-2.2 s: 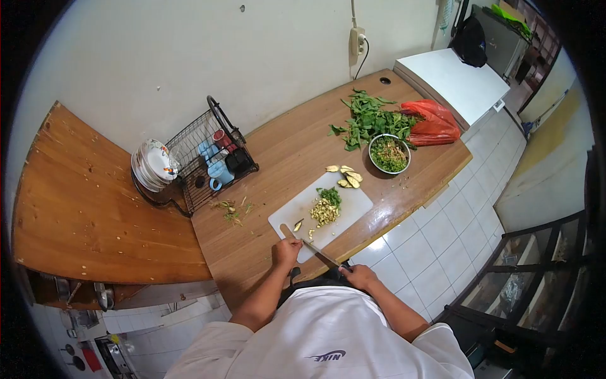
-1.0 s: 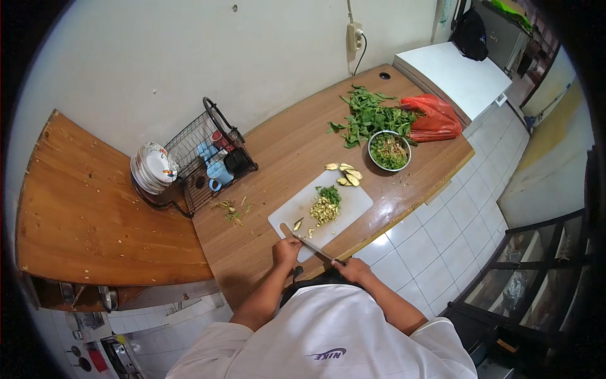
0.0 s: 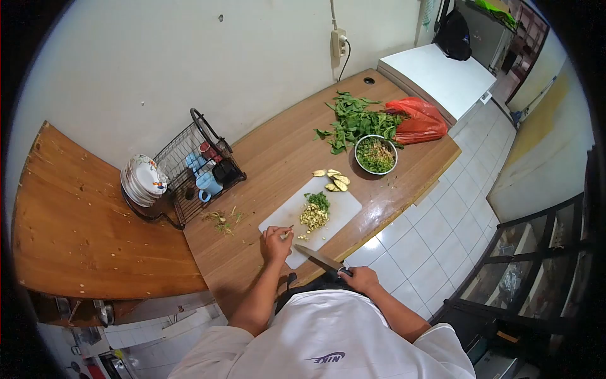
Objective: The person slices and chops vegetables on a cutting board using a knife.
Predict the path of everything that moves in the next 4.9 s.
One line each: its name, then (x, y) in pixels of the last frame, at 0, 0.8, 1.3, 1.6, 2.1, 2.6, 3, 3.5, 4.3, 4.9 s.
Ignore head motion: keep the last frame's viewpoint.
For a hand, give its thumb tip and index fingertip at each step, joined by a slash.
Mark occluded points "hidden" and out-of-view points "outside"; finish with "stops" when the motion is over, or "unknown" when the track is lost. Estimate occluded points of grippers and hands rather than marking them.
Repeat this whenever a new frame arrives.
kitchen knife with black handle: (322, 260) (320, 245) (313, 246) (309, 238) (310, 245) (309, 243) (305, 240) (309, 243) stops
right hand: (339, 274)/(349, 276) (334, 258)/(341, 265) (327, 257)/(334, 265) (317, 250)/(328, 258) (321, 258)/(331, 264) (319, 256)/(328, 265) (313, 251)/(324, 257) (318, 256)/(328, 266) stops

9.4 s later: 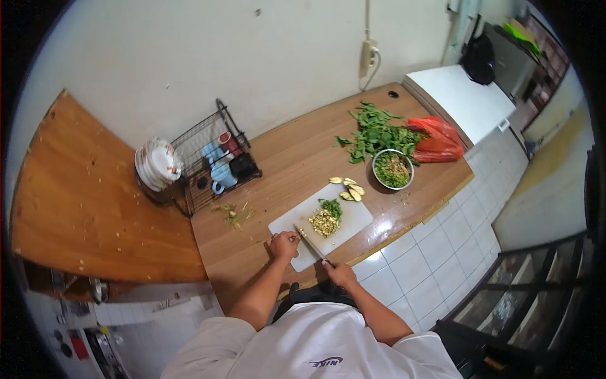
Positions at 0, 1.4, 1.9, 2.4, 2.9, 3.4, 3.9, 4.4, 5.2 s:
right hand: (323, 263)/(331, 270) (321, 265)/(329, 269) (319, 262)/(329, 270) (320, 260)/(328, 267) (320, 263)/(329, 268) (321, 263)/(329, 269) (321, 264)/(330, 269) (318, 264)/(328, 269) (317, 273)/(323, 278)

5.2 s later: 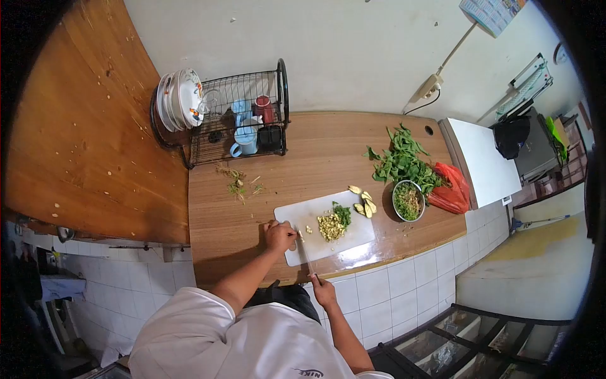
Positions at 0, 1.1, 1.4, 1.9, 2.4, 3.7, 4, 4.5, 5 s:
kitchen knife with black handle: (306, 256) (310, 248) (304, 258) (306, 248) (302, 252) (314, 262) (316, 262) (310, 240) (328, 254)
left hand: (296, 236)/(294, 235) (295, 237)/(294, 235) (294, 236)/(293, 235) (295, 236)/(293, 236) (293, 237)/(292, 234) (308, 233)/(309, 222) (314, 225)/(312, 222) (278, 240)/(274, 237) (305, 233)/(303, 230)
right hand: (312, 275)/(312, 279) (311, 270)/(315, 275) (309, 274)/(313, 283) (309, 266)/(310, 270) (306, 272)/(309, 277) (314, 284)/(319, 295) (316, 286)/(321, 296) (310, 257)/(307, 268) (327, 269)/(321, 276)

